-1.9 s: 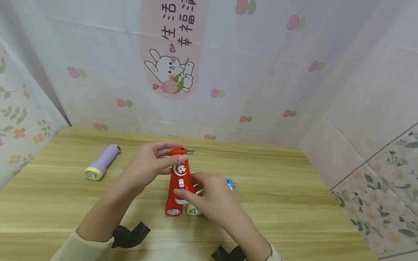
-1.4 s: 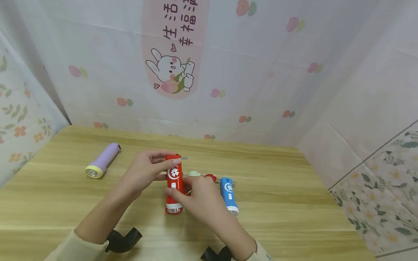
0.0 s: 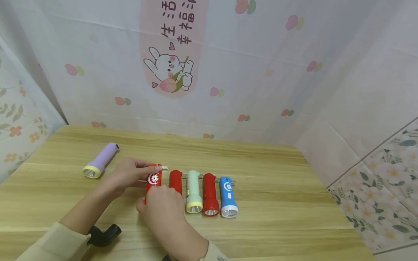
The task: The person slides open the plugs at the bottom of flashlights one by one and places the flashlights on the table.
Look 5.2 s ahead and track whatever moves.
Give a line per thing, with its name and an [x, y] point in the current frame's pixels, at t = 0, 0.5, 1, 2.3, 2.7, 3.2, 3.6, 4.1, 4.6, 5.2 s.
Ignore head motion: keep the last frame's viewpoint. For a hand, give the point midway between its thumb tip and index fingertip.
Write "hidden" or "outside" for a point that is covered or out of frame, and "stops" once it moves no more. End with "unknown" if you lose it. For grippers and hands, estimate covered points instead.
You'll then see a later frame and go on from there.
purple flashlight with yellow rim: [101, 160] [101, 160] [101, 160] [101, 160] [101, 160] [101, 160] [101, 160] [104, 161] [107, 160] [113, 160]
left hand: [162, 170] [163, 176] [161, 178] [160, 175] [147, 155] [129, 139] [121, 137] [118, 149] [116, 151] [122, 150]
right hand: [151, 205] [149, 209] [150, 207] [148, 202] [126, 203] [123, 187] [124, 176] [115, 173] [108, 172] [110, 176]

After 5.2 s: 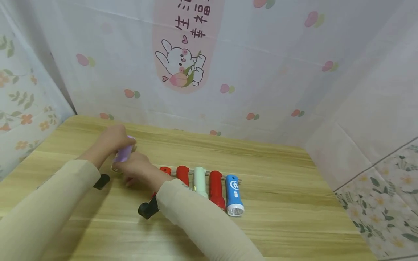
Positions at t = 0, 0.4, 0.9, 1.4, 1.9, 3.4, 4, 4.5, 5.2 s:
purple flashlight with yellow rim: [123, 154] [129, 150] [143, 147] [161, 148] [175, 150] [196, 159] [199, 161] [197, 162] [197, 164]
left hand: [130, 143] [133, 140] [144, 133] [166, 130] [179, 128] [189, 139] [193, 142] stops
right hand: [119, 169] [125, 165] [140, 164] [155, 165] [170, 165] [188, 165] [190, 169] [190, 171] [189, 173]

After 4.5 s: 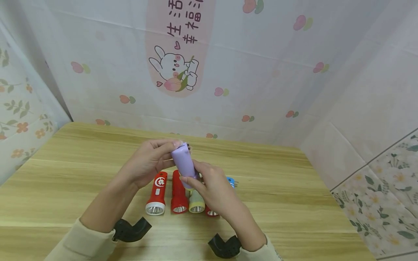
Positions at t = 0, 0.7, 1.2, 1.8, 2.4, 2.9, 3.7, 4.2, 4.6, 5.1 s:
purple flashlight with yellow rim: [185, 165] [185, 167] [184, 168] [183, 168] [182, 169] [183, 168] [178, 165] [163, 166] [148, 169] [135, 176]
left hand: [185, 147] [186, 148] [186, 149] [186, 150] [186, 150] [186, 147] [181, 147] [171, 147] [157, 150] [145, 160]
right hand: [183, 175] [183, 177] [182, 178] [182, 179] [182, 180] [181, 178] [175, 173] [159, 183] [145, 188] [134, 195]

